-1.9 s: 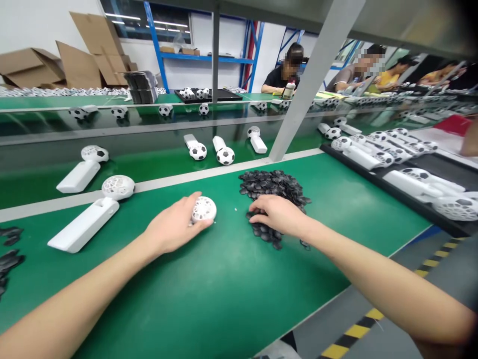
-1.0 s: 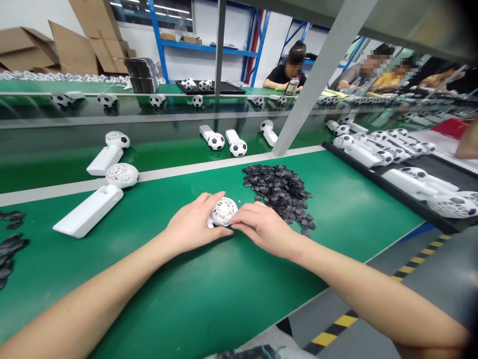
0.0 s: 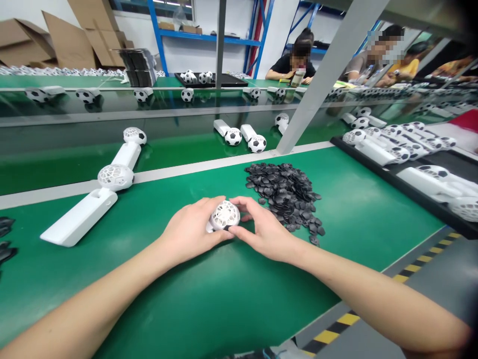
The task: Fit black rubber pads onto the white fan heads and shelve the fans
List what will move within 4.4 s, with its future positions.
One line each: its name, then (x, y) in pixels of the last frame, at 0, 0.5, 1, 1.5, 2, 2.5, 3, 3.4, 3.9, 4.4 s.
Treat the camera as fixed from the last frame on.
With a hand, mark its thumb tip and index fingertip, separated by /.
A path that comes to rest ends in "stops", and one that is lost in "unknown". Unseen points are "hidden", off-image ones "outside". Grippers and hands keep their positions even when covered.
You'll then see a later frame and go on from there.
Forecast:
white handheld fan with soccer-ball head: (220, 219) (219, 221) (209, 219) (209, 218) (210, 220) (212, 218) (214, 216) (215, 218) (216, 215) (216, 212)
left hand: (232, 232)/(227, 201) (227, 234)/(227, 202) (205, 223)/(231, 206) (203, 223)/(230, 205) (221, 241)/(230, 204) (236, 239)/(228, 204) (236, 232)/(230, 207) (230, 247)/(235, 210) (224, 244)/(237, 209) (226, 244)/(236, 213)
right hand: (233, 229)/(229, 204) (255, 206)/(252, 203) (263, 203)/(259, 203) (261, 206)/(249, 200) (247, 230)/(238, 229) (236, 230)/(236, 234) (235, 228)/(240, 227) (260, 218)/(256, 217) (264, 215)/(257, 212) (253, 207)/(247, 207)

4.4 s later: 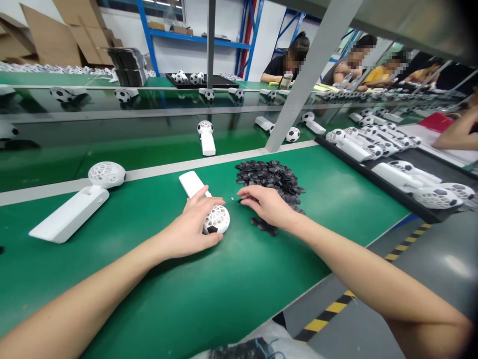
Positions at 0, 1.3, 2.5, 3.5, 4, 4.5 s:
white handheld fan with soccer-ball head: (208, 206) (217, 204) (199, 201) (183, 104) stops
white handheld fan with soccer-ball head: hidden (34, 129) (34, 129) (34, 129) (112, 178) (168, 215)
left hand: (216, 234)/(226, 206) (215, 235)/(229, 216) (200, 227)/(212, 203) (148, 118)/(135, 108) unknown
right hand: (243, 200)/(237, 200) (250, 195)/(250, 198) (209, 215)/(209, 217) (270, 200)/(270, 190) (277, 198)/(273, 202) (274, 230)/(270, 213)

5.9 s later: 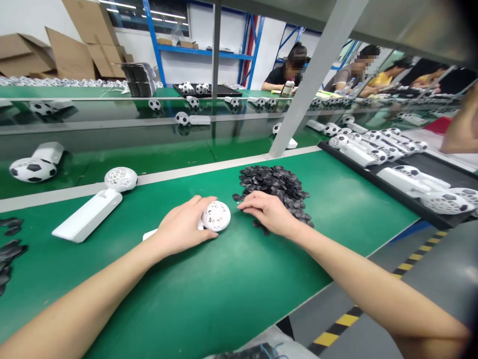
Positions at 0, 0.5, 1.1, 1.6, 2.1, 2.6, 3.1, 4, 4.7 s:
right hand: (244, 208)/(237, 211) (220, 226)/(219, 226) (222, 228)/(220, 229) (219, 233)/(220, 234) (222, 228)/(224, 215) (224, 227)/(219, 222) (226, 233)/(223, 237) (221, 228)/(217, 204) (220, 223)/(218, 204)

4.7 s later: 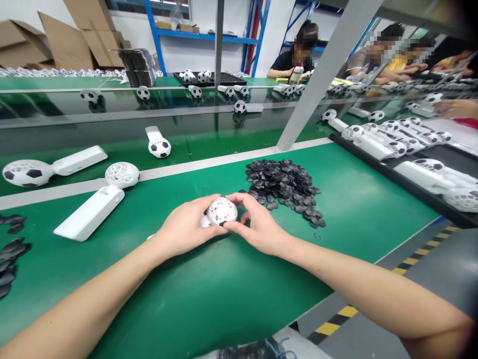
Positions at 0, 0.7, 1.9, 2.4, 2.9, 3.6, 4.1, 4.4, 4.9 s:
white handheld fan with soccer-ball head: (216, 214) (206, 215) (208, 210) (205, 208) (197, 205) (206, 208) (209, 206) (213, 204) (214, 206)
left hand: (226, 227)/(222, 198) (201, 218)/(224, 198) (221, 234)/(226, 196) (233, 225)/(232, 227) (253, 269)/(236, 270) (229, 229)/(222, 201) (228, 234)/(222, 199) (227, 233)/(227, 199) (225, 235)/(230, 205)
right hand: (227, 222)/(225, 201) (245, 191)/(242, 191) (249, 217)/(243, 217) (241, 225)/(238, 227) (238, 222)/(236, 227) (229, 223)/(232, 223) (251, 191)/(249, 194) (245, 204)/(245, 206) (243, 219)/(238, 222)

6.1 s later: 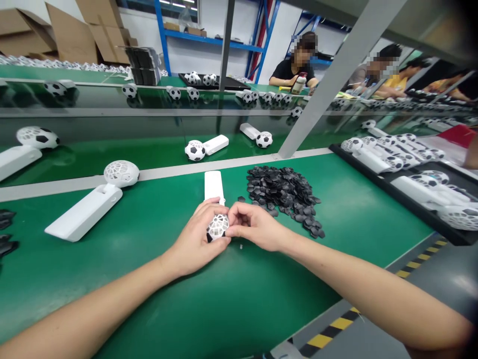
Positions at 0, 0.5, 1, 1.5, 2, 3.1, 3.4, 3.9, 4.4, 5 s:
white handheld fan with soccer-ball head: (216, 209) (215, 210) (214, 213) (215, 212) (217, 209) (277, 144) stops
white handheld fan with soccer-ball head: (95, 200) (95, 200) (95, 200) (95, 200) (95, 200) (112, 200) (204, 219) (220, 224) (228, 221) (226, 224)
left hand: (225, 236)/(232, 217) (213, 237)/(226, 212) (200, 234)/(219, 212) (202, 235)/(220, 214) (217, 228)/(219, 209) (145, 181)/(134, 170) (225, 218)/(213, 195) (231, 232)/(228, 198) (240, 226)/(233, 198) (233, 235)/(231, 198)
right hand: (226, 229)/(233, 225) (247, 202)/(240, 203) (235, 216)/(229, 215) (230, 222)/(222, 223) (221, 223)/(220, 225) (274, 201)/(273, 204) (256, 212)/(252, 212) (257, 209)/(255, 206) (260, 212)/(258, 209) (246, 233)/(238, 233)

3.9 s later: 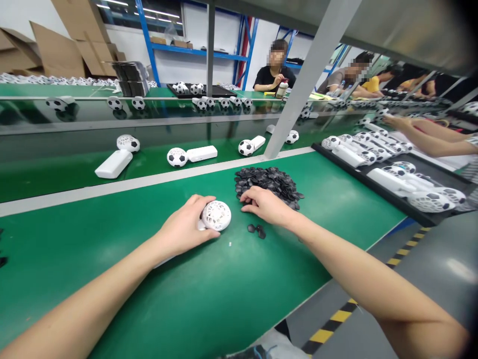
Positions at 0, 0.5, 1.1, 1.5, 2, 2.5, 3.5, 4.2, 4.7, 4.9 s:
white handheld fan with soccer-ball head: (206, 223) (213, 219) (212, 223) (209, 222) (213, 221) (205, 222) (201, 219) (202, 215) (204, 211) (206, 212)
left hand: (219, 231)/(216, 199) (227, 224)/(221, 199) (221, 234)/(219, 200) (227, 233)/(220, 203) (225, 231)/(222, 205) (204, 225)/(219, 201) (207, 234)/(222, 205) (222, 234)/(221, 209) (221, 239)/(222, 207) (219, 240)/(222, 210)
right hand: (245, 208)/(243, 205) (248, 210)/(245, 208) (232, 230)/(225, 231) (221, 231)/(226, 228) (221, 230)/(231, 215) (245, 205)/(243, 204) (232, 228)/(229, 229) (218, 230)/(228, 221) (249, 209)/(246, 208) (251, 208)/(247, 209)

